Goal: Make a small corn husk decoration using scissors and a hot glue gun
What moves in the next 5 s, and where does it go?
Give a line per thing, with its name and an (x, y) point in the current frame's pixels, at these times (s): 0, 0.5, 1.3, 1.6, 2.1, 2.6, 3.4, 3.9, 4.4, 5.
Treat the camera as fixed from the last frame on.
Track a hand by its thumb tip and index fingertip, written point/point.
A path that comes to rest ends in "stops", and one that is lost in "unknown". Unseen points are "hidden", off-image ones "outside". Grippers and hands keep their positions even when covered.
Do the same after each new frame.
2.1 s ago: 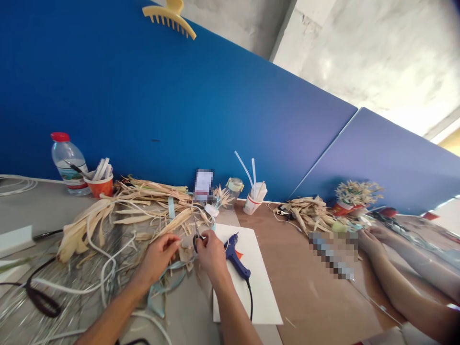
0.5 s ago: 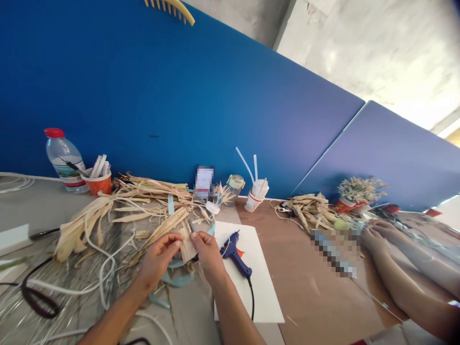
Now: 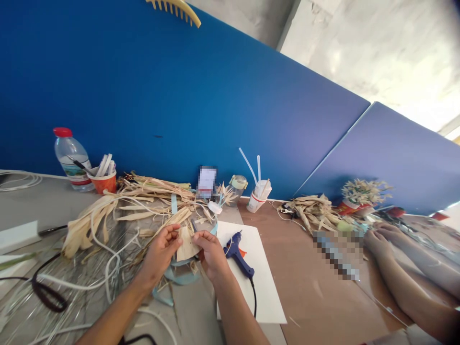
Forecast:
small corn husk piece: (186, 245) (181, 240) (172, 231) (182, 235) (177, 232) (179, 234) (189, 242) (190, 248) (190, 249) (190, 239)
right hand: (194, 237)/(196, 239) (209, 226)/(207, 229) (205, 234)/(201, 229) (187, 245)/(185, 233) (202, 232)/(202, 224) (204, 229)/(202, 223) (198, 231)/(193, 231) (195, 235)/(191, 237) (195, 235)/(192, 238) (205, 226)/(202, 225)

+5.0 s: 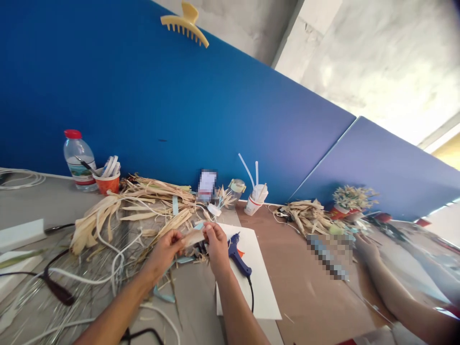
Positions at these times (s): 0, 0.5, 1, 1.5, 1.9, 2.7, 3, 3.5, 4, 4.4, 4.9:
black-handled scissors: (201, 246) (201, 246) (200, 242) (200, 245) (214, 231) (209, 232) (211, 230) (214, 232) (215, 230) (231, 229) (231, 231)
small corn husk piece: (193, 238) (176, 226) (176, 226) (177, 229) (179, 227) (190, 247) (193, 264) (196, 266) (199, 266) (194, 285) (193, 280)
left hand: (188, 239)/(181, 241) (178, 230)/(171, 234) (179, 231)/(172, 234) (178, 231)/(172, 234) (178, 231)/(175, 229) (188, 242)/(186, 238) (194, 254)/(191, 253) (196, 257)/(195, 258) (195, 257)/(198, 258) (191, 272)/(197, 273) (198, 267)/(197, 268)
right hand: (207, 226)/(204, 225) (207, 229)/(206, 225) (201, 242)/(204, 241) (203, 250)/(203, 244) (213, 236)/(210, 226) (200, 237)/(202, 226) (204, 236)/(209, 223) (209, 234)/(215, 222) (210, 232)/(216, 223) (230, 224)/(237, 220) (227, 226)/(236, 220)

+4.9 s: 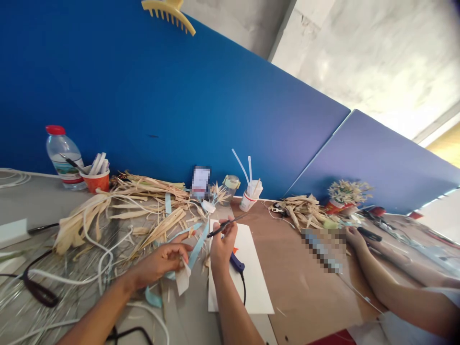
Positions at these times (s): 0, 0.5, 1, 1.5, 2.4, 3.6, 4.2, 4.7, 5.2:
black-handled scissors: (223, 227) (208, 229) (203, 227) (200, 234) (193, 240) (201, 231) (197, 234) (194, 236) (192, 239)
small corn husk piece: (183, 278) (190, 269) (183, 245) (186, 247) (182, 261) (173, 244) (181, 247) (180, 243) (179, 240)
left hand: (188, 264)/(187, 266) (191, 260)/(190, 261) (183, 238)/(181, 241) (186, 239)/(181, 230) (188, 245)/(187, 232) (179, 235)/(178, 239) (186, 240)/(183, 244) (181, 236)/(181, 233) (186, 241)/(185, 240)
right hand: (219, 223)/(228, 217) (204, 228)/(215, 218) (196, 236)/(199, 221) (197, 240)/(202, 226) (189, 245)/(190, 231) (194, 238)/(196, 227) (193, 238)/(196, 223) (191, 241)/(193, 228) (193, 242)/(194, 227)

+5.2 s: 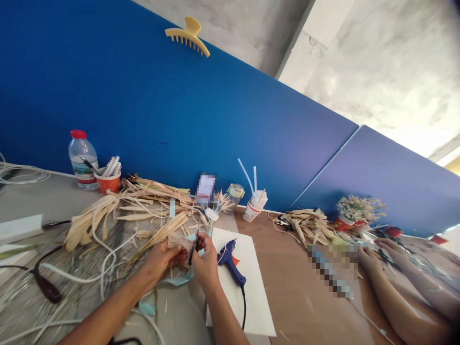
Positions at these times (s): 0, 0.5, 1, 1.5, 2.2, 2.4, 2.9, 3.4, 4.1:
black-handled scissors: (194, 245) (200, 239) (197, 243) (198, 244) (197, 244) (199, 244) (182, 263) (180, 260) (183, 258)
small corn husk piece: (181, 245) (184, 242) (182, 240) (185, 238) (185, 240) (176, 235) (160, 228) (168, 230) (169, 230)
left hand: (188, 247)/(187, 246) (185, 245)/(186, 245) (190, 248)/(191, 249) (190, 249)/(188, 248) (186, 246)/(184, 243) (180, 239)/(177, 237) (164, 228)/(161, 230) (170, 234)/(168, 233) (172, 232)/(170, 232)
right hand: (195, 249)/(196, 233) (195, 246)/(199, 234) (194, 247)/(197, 235) (194, 244)/(197, 236) (193, 245)/(195, 236) (194, 248)/(194, 237) (179, 269)/(180, 254) (178, 267)/(177, 260) (175, 265)/(174, 261)

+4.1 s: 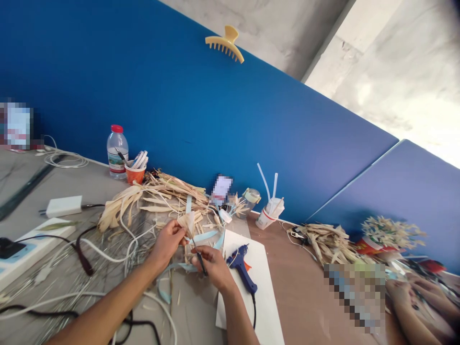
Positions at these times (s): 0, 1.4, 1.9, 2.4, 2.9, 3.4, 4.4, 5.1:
black-handled scissors: (198, 254) (200, 254) (199, 252) (218, 237) (213, 242) (223, 237) (225, 235) (219, 237)
small corn husk piece: (187, 224) (190, 225) (193, 228) (192, 233) (203, 249) stops
left hand: (190, 227)/(187, 226) (191, 229)/(188, 229) (193, 234)/(190, 236) (196, 234)/(193, 238) (204, 249)/(201, 254) (201, 248)/(198, 246) (201, 246)/(199, 243) (200, 242)/(200, 245)
right hand: (192, 259)/(189, 255) (193, 259)/(190, 254) (194, 257)/(190, 252) (207, 244)/(209, 233) (208, 243)/(212, 231) (215, 238)/(219, 232) (216, 240)/(221, 231) (211, 243)/(215, 232)

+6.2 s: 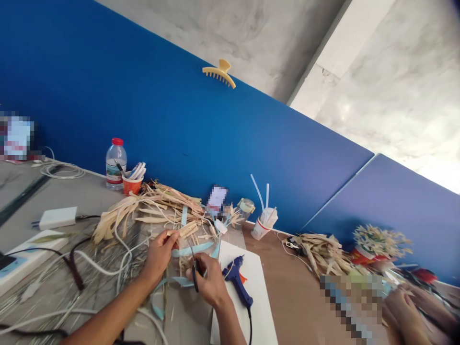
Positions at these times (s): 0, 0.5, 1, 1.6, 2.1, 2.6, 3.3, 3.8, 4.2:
right hand: (192, 271)/(189, 265) (184, 273)/(184, 267) (184, 272)/(182, 269) (190, 273)/(189, 275) (192, 280)/(190, 279) (194, 279)/(190, 278) (194, 282)/(189, 280) stops

